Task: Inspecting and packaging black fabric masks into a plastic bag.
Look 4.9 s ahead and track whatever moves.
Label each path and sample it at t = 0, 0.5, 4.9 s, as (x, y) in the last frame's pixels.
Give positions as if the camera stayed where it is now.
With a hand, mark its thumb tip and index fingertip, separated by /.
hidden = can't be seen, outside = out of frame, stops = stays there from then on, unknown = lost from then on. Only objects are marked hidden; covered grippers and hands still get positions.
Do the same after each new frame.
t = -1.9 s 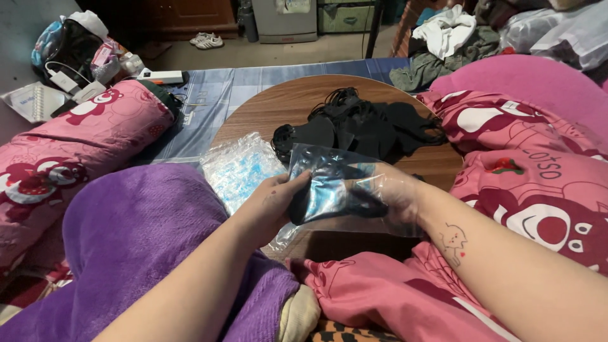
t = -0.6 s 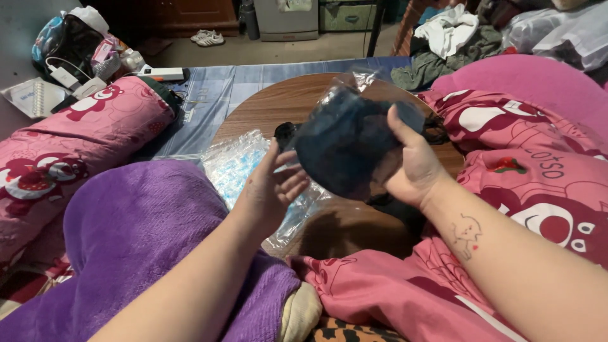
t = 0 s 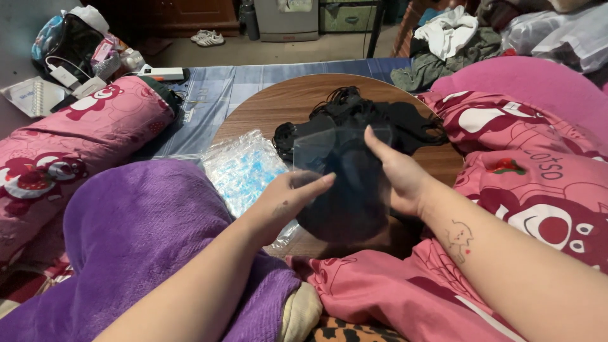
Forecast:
clear plastic bag of black masks: (342, 182) (305, 152) hidden
left hand: (339, 173)/(328, 179) (279, 142)/(284, 151) (319, 252)/(312, 268)

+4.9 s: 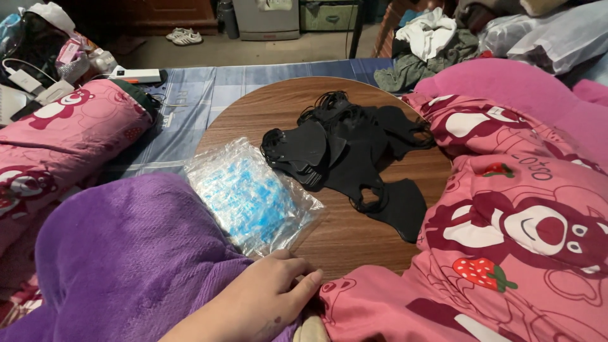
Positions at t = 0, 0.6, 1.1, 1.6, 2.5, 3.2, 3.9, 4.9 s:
black fabric mask: (403, 206) (403, 206) (403, 206) (403, 206) (406, 196) (390, 181) (362, 196) (307, 189)
left hand: (322, 274)/(314, 289) (324, 274)/(316, 284) (323, 274)/(319, 280) (323, 266)/(317, 278) (323, 264)/(310, 285) (324, 262)/(306, 285) (322, 229)/(309, 228) (293, 185)/(316, 194)

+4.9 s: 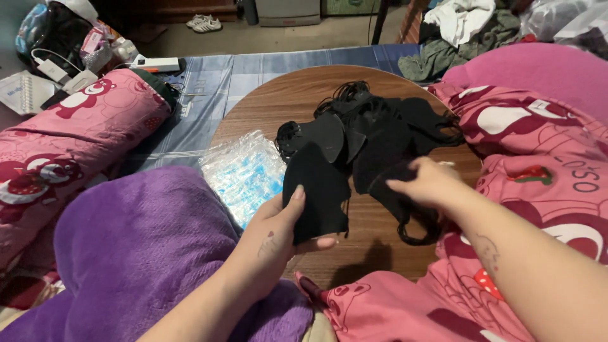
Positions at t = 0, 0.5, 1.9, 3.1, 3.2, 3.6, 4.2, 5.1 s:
black fabric mask: (316, 193) (316, 192) (309, 196) (305, 191) (304, 190) (282, 178) (300, 191) (304, 198)
black fabric mask: (399, 187) (400, 186) (318, 185) hidden hidden hidden hidden hidden
black fabric mask: hidden hidden hidden hidden hidden (400, 188) (406, 172) (312, 185)
left hand: (303, 184)/(328, 193) (303, 185)/(327, 190) (294, 173)/(322, 168) (298, 180)/(319, 184) (294, 177)/(314, 183) (263, 172)/(282, 174) (283, 180)/(303, 184) (313, 186)/(329, 176)
right hand: (385, 182)/(408, 168) (402, 188)/(433, 183) (328, 160)/(332, 163) (328, 186)/(324, 163) (339, 190)/(335, 170) (393, 166)/(414, 156) (417, 166)/(435, 159) (322, 166)/(328, 162)

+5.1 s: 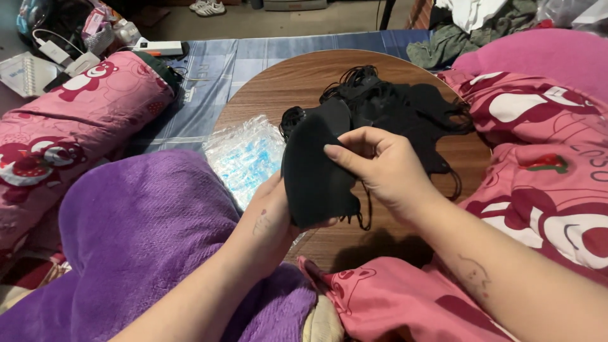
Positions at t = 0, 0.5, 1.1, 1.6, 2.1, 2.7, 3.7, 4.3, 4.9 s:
black fabric mask: (312, 181) (314, 179) (312, 178) (325, 200) (312, 179) stops
black fabric mask: (410, 133) (410, 133) (410, 133) (410, 133) (410, 133) (407, 155) (362, 117) (315, 176) hidden
left hand: (320, 171)/(335, 162) (290, 150)/(326, 154) (307, 163)/(325, 170) (330, 176)/(332, 194) (290, 162)/(302, 175) (297, 154)/(312, 168) (293, 158)/(309, 176) (273, 140)/(319, 163) (298, 153)/(318, 173)
right hand: (329, 152)/(334, 148) (331, 152)/(337, 145) (335, 148)/(330, 142) (323, 169)/(316, 150) (359, 178)/(354, 164) (404, 174)/(444, 152) (376, 100)/(386, 90) (325, 164)/(323, 128) (319, 163)/(324, 129)

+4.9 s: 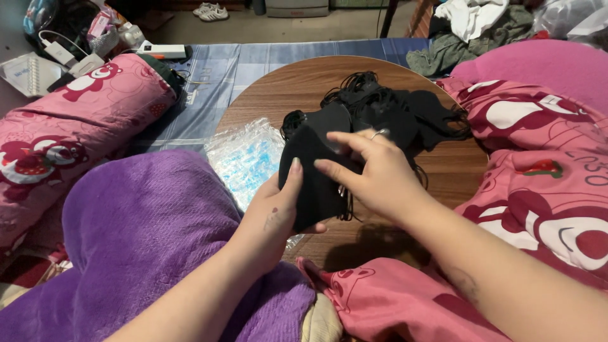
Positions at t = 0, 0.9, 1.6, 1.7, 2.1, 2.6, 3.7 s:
black fabric mask: (312, 182) (326, 199) (308, 171) (304, 171) (308, 175) (312, 181) (315, 183)
left hand: (301, 154)/(320, 174) (330, 173)/(335, 206) (290, 157)/(305, 190) (289, 157)/(305, 189) (298, 160)/(310, 190) (303, 163)/(312, 191) (302, 168)/(318, 193)
right hand: (321, 165)/(327, 132) (324, 152)/(311, 133) (358, 168)/(353, 158) (356, 165)/(361, 149) (402, 157)/(426, 155) (393, 161)/(416, 159) (405, 153)/(409, 153)

